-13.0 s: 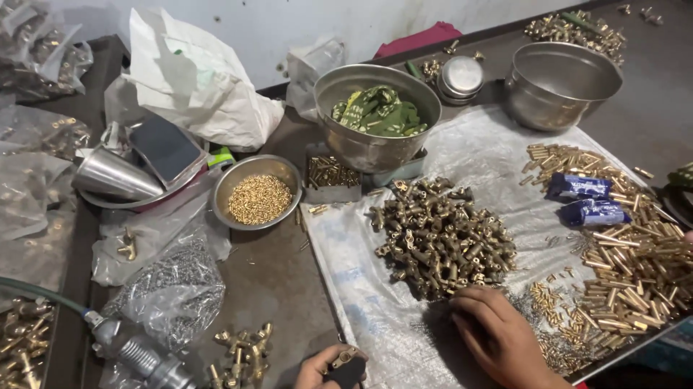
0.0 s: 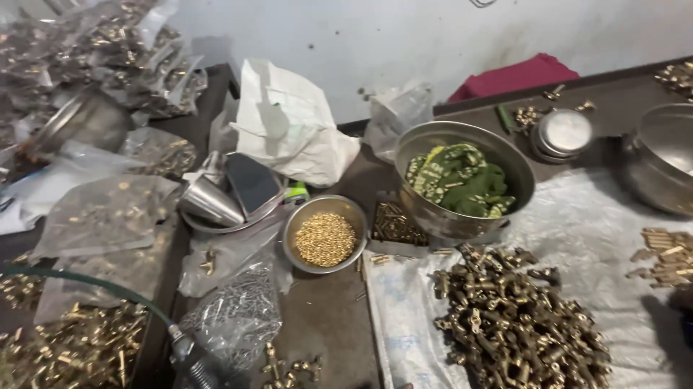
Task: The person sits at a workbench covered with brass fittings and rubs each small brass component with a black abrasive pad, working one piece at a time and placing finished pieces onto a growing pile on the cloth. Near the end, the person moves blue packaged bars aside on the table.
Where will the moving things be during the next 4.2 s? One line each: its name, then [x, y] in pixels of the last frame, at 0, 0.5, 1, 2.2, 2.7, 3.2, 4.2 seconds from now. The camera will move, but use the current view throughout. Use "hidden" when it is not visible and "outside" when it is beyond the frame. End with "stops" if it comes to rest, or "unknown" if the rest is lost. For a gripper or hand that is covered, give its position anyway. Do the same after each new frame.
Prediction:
blue snack packet: hidden hidden [311, 352] [244, 142] [219, 146] [195, 152] [230, 149]
blue and orange snack packet: hidden hidden [577, 277] [275, 203] [280, 214] [252, 243] [267, 165]
blue snack packet: hidden hidden [578, 240] [257, 140] [237, 144] [235, 159] [232, 189]

